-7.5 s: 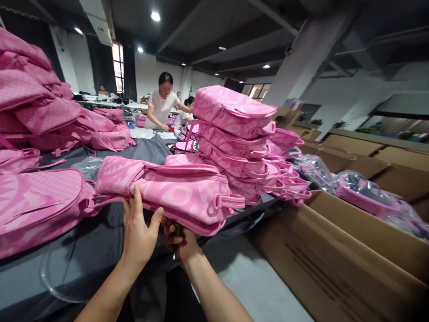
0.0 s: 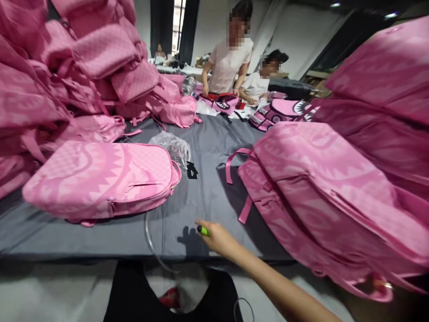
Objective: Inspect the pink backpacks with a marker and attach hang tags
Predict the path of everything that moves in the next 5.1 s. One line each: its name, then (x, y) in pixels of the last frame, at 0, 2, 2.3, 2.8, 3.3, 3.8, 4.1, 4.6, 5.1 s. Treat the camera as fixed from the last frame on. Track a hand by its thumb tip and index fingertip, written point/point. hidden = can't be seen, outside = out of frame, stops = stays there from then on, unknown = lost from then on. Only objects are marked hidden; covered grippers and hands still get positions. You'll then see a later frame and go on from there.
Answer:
pink shark-print backpack: (104, 179) outside (190, 227) (149, 245) (169, 270) (163, 262) (163, 255) (168, 252) (171, 247)
green marker pen: (204, 231) hidden hidden outside (168, 291) (215, 302) (209, 301) (257, 320) (240, 266)
right hand: (201, 231)/(195, 221) (297, 310)/(263, 272) outside outside (177, 277)/(168, 269) (210, 302)/(208, 293) (209, 302)/(210, 290) (237, 291)/(223, 286) (229, 258)/(223, 245)

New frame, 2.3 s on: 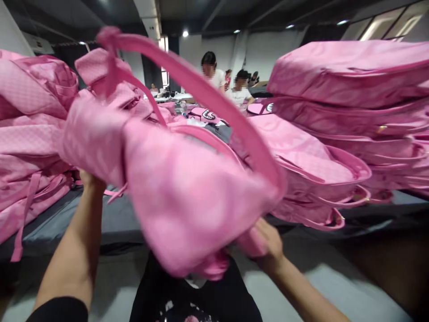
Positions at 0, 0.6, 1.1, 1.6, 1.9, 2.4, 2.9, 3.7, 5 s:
pink shark-print backpack: (178, 179) (158, 218) (173, 225) (168, 220) (168, 220) (170, 210) (172, 207) (175, 206) (170, 205)
green marker pen: hidden (197, 298) (173, 237) (213, 255) (209, 258) (234, 245) (219, 212) (216, 213) (213, 216)
right hand: (232, 241)/(224, 237) (193, 279)/(183, 272) (178, 227)/(173, 225) (209, 255)/(208, 252) (209, 257)/(210, 251) (219, 229)/(214, 235) (210, 207)/(208, 204) (208, 210)/(206, 207) (201, 210)/(201, 213)

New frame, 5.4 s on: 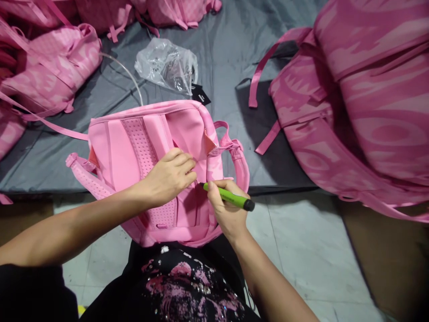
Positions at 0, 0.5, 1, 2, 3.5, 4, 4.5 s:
pink shark-print backpack: (158, 174) (159, 179) (157, 201) (188, 228) (188, 207) (183, 205) (181, 205)
green marker pen: (229, 196) (231, 196) (218, 194) (197, 249) (197, 164) (211, 179) (187, 185)
left hand: (194, 178)/(189, 178) (195, 177)/(189, 177) (175, 173)/(171, 162) (168, 177)/(181, 135) (176, 167)/(194, 132) (174, 167)/(192, 131) (175, 166)/(188, 129)
right hand: (209, 183)/(208, 186) (209, 182)/(207, 186) (203, 188)/(201, 189) (177, 230)/(169, 220) (195, 173)/(189, 147) (198, 175)/(196, 167) (183, 185)/(176, 181)

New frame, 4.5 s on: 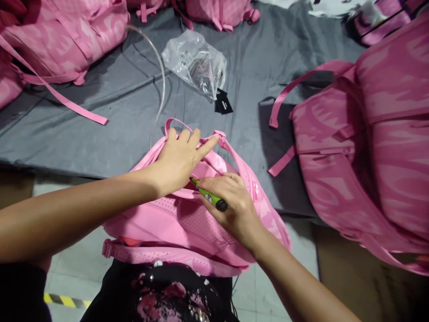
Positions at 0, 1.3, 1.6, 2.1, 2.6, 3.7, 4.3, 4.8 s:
pink shark-print backpack: (194, 215) (198, 217) (204, 219) (211, 223) (207, 219) (196, 222) (183, 211) (192, 165)
green marker pen: (210, 196) (206, 194) (206, 203) (196, 204) (177, 194) (174, 193) (290, 153) (236, 104)
left hand: (193, 170)/(220, 134) (189, 165)/(218, 135) (165, 182)/(196, 130) (162, 170)/(189, 135) (155, 164)/(190, 134) (154, 162)/(188, 135) (149, 161)/(189, 135) (158, 156)/(189, 142)
right hand: (203, 195)/(199, 189) (198, 193)/(199, 187) (195, 198)/(194, 192) (189, 203)/(187, 197) (172, 194)/(171, 187) (171, 192)/(166, 183) (233, 135)/(227, 127) (226, 109)/(233, 109)

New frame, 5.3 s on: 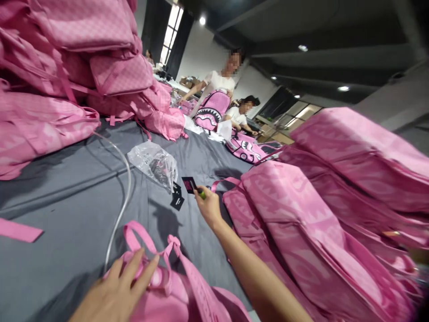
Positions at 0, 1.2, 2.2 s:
pink shark-print backpack: (171, 291) outside outside
green marker pen: (202, 193) outside outside
black hang tag: (190, 185) outside outside
left hand: (122, 294)/(154, 259) outside outside
right hand: (196, 196)/(191, 193) outside outside

